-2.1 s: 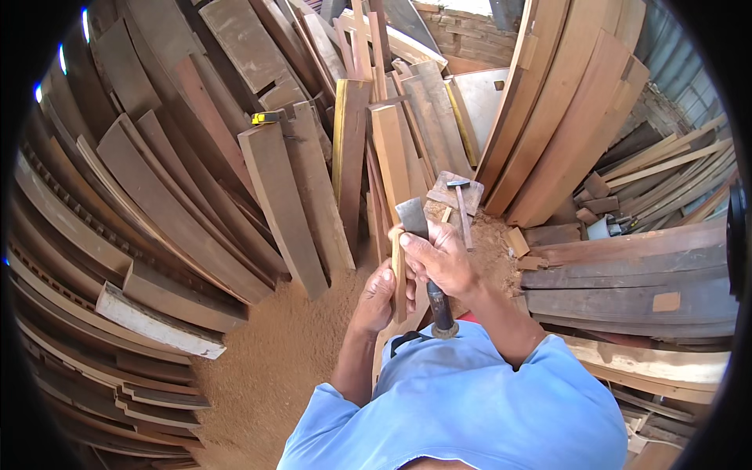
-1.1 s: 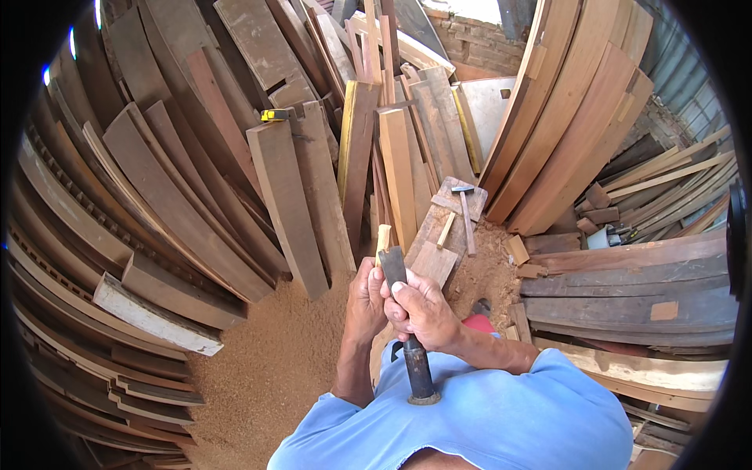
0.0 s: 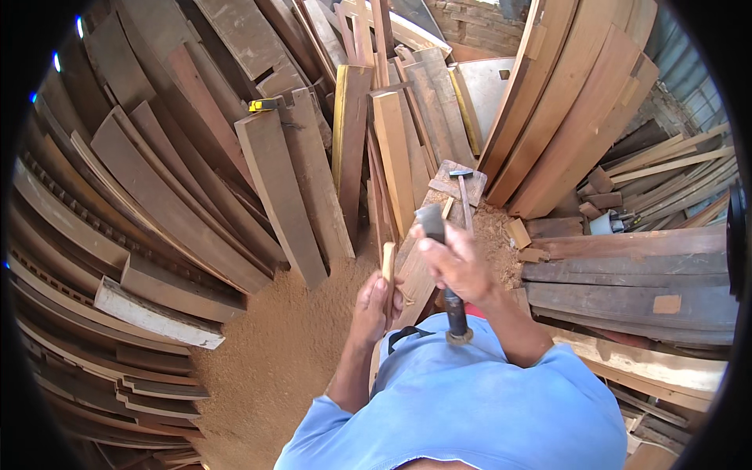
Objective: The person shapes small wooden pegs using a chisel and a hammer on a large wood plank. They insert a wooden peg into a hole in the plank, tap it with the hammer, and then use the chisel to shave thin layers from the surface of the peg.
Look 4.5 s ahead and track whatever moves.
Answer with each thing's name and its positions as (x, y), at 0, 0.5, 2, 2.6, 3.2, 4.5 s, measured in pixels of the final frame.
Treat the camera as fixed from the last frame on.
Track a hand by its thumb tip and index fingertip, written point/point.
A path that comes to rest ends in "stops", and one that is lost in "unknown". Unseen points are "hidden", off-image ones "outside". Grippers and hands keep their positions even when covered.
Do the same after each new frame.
chisel with black handle: (447, 276) (425, 273) (395, 315) (389, 301) (396, 321) (422, 308)
whittled wooden peg: (388, 280) (389, 242) (369, 220) (358, 209) (367, 229) (378, 271)
left hand: (382, 279)/(400, 284) (381, 245)/(400, 245) (361, 237)/(377, 243) (345, 225)/(369, 231) (361, 253)/(369, 253) (372, 285)/(382, 275)
right hand: (425, 245)/(419, 244) (427, 224)/(414, 219) (375, 270)/(368, 277) (374, 253)/(365, 259) (381, 280)/(373, 288) (417, 260)/(407, 268)

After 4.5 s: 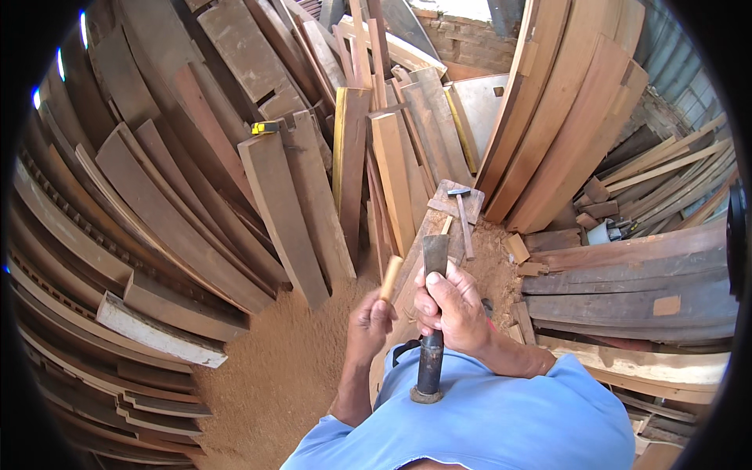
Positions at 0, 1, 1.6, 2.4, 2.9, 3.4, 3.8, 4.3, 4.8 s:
chisel with black handle: (432, 320) (405, 327) (408, 316) (418, 314) (408, 332) (454, 308) (407, 291) (422, 327) (443, 311)
whittled wooden peg: (388, 286) (378, 236) (374, 246) (375, 268) (387, 245) (408, 321) (373, 305) (367, 362) (373, 357)
left hand: (382, 300)/(392, 290) (372, 257)/(384, 247) (362, 252)/(376, 244) (370, 274)/(382, 266) (380, 265)/(390, 258) (403, 333)/(407, 336) (376, 320)/(366, 301) (371, 355)/(369, 351) (382, 354)/(377, 352)
right hand: (428, 275)/(418, 282) (391, 290)/(384, 297) (396, 269)/(391, 278) (410, 268)/(404, 274) (394, 291)/(387, 299) (466, 268)/(452, 279) (376, 284)/(386, 287) (392, 329)/(394, 330) (425, 307)/(425, 309)

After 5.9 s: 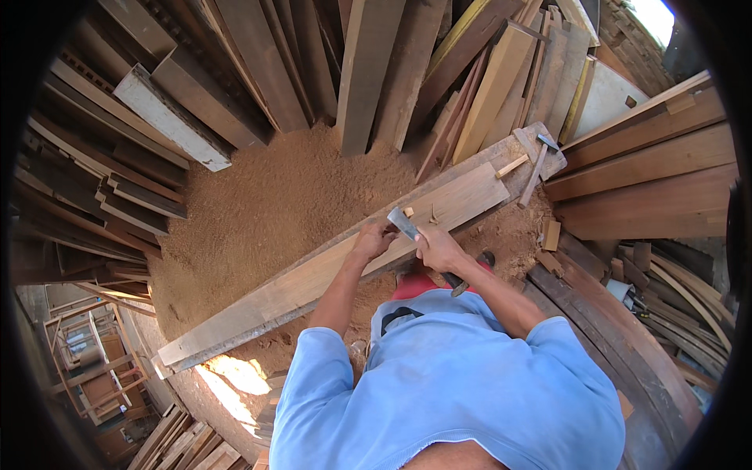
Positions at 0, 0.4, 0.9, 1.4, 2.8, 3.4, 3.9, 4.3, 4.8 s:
chisel with black handle: (428, 249) (426, 251) (422, 258) (441, 257) (392, 260) (420, 292) (367, 280) (442, 341) (369, 270)
whittled wooden peg: (397, 221) (401, 225) (393, 224) (371, 232) (415, 165) (365, 213) (400, 175) (391, 273) (407, 151)
left hand: (396, 235)/(394, 229) (397, 235)/(396, 231) (390, 237)/(397, 223) (382, 236)/(382, 231) (402, 165)/(424, 178) (358, 220)/(370, 232) (382, 184)/(398, 194) (378, 270)/(379, 277) (385, 157)/(407, 167)
right hand: (418, 237)/(419, 241) (422, 230)/(420, 242) (419, 234)/(417, 250) (432, 238)/(432, 249) (416, 210)/(402, 206) (454, 253)/(441, 250) (379, 230)/(365, 234) (491, 317)/(468, 315) (382, 216)/(370, 222)

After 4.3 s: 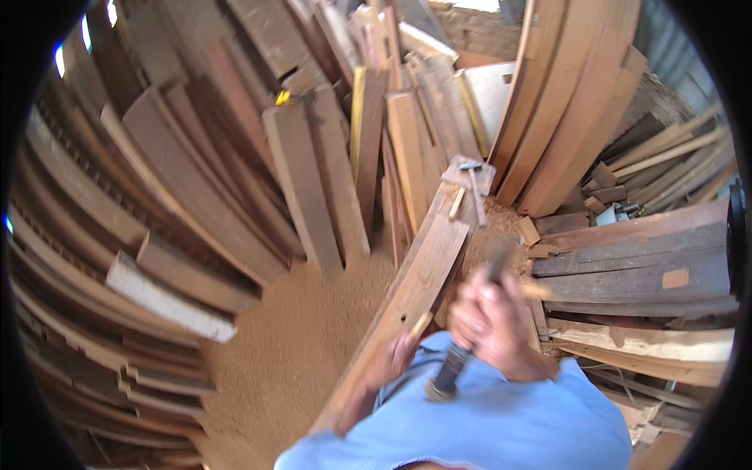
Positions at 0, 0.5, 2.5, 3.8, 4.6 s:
chisel with black handle: (470, 322) (397, 322) (445, 317) (400, 340) (460, 323)
whittled wooden peg: (417, 330) (376, 233) (375, 288) (377, 248) (435, 321)
left hand: (406, 332)/(410, 339) (365, 244)/(383, 245) (371, 298)/(389, 297) (368, 266)/(380, 263) (412, 329)/(417, 337)
right hand: (488, 284)/(474, 294) (385, 281)/(379, 289) (439, 276)/(431, 283) (382, 304)/(378, 312) (459, 285)/(448, 295)

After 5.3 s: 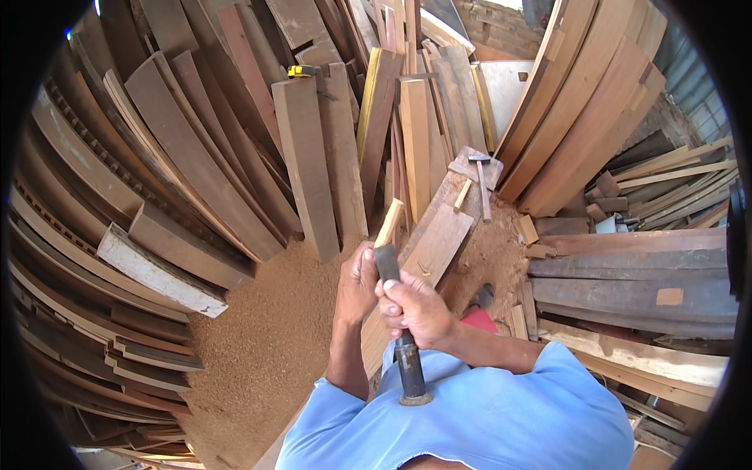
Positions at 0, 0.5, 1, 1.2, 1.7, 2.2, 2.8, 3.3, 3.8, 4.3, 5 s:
chisel with black handle: (401, 324) (407, 318) (395, 334) (407, 334) (395, 322) (398, 334) (433, 306) (401, 334) (471, 301) (437, 283) (407, 337)
whittled wooden peg: (387, 230) (373, 244) (379, 234) (395, 242) (367, 227) (379, 247) (359, 259) (384, 241) (397, 316) (403, 269) (383, 251)
left hand: (370, 249)/(383, 263) (375, 261)/(380, 259) (366, 250)/(387, 253) (382, 264)/(388, 270) (358, 246)/(378, 250) (372, 268)/(383, 268) (354, 269)/(372, 265) (376, 264)/(384, 259) (387, 325)/(401, 338) (398, 287)/(416, 284) (379, 278)/(382, 270)
right hand: (387, 284)/(381, 292) (398, 274)/(393, 280) (380, 294)/(374, 301) (404, 289)/(399, 299) (383, 275)/(377, 283) (390, 293)/(384, 304) (429, 263)/(424, 270) (390, 292)/(383, 302) (478, 264)/(466, 273) (427, 244)/(416, 246) (394, 298)/(386, 304)

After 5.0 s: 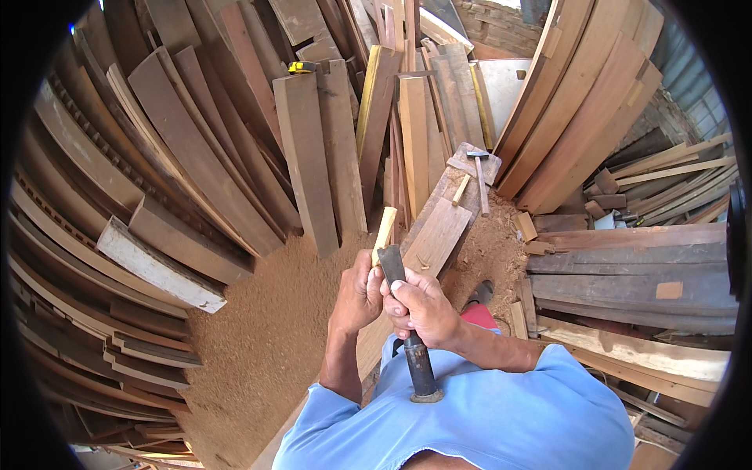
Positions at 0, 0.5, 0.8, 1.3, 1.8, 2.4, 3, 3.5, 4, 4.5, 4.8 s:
chisel with black handle: (408, 323) (465, 285) (441, 271) (449, 297) (445, 303) (426, 296) (426, 298) (477, 269) (515, 259) (507, 241) (502, 231)
whittled wooden peg: (383, 239) (394, 309) (401, 274) (375, 274) (390, 289) (397, 294) (395, 297) (385, 296) (389, 301) (387, 308) (392, 307)
left hand: (380, 266)/(383, 258) (393, 329)/(396, 328) (392, 299)/(401, 292) (378, 275)/(378, 267) (394, 294)/(394, 286) (395, 302)/(400, 292) (394, 306)/(398, 293) (395, 298)/(392, 292) (397, 303)/(396, 297) (398, 315)/(379, 295) (404, 338)/(373, 303)
right hand: (394, 283)/(386, 290) (472, 243)/(459, 249) (415, 251)/(416, 256) (433, 267)/(433, 277) (436, 302)/(435, 295) (422, 297)/(420, 292) (423, 296)/(422, 299) (470, 266)/(470, 266) (513, 257)/(515, 260) (474, 200)/(485, 190) (487, 200)/(488, 204)

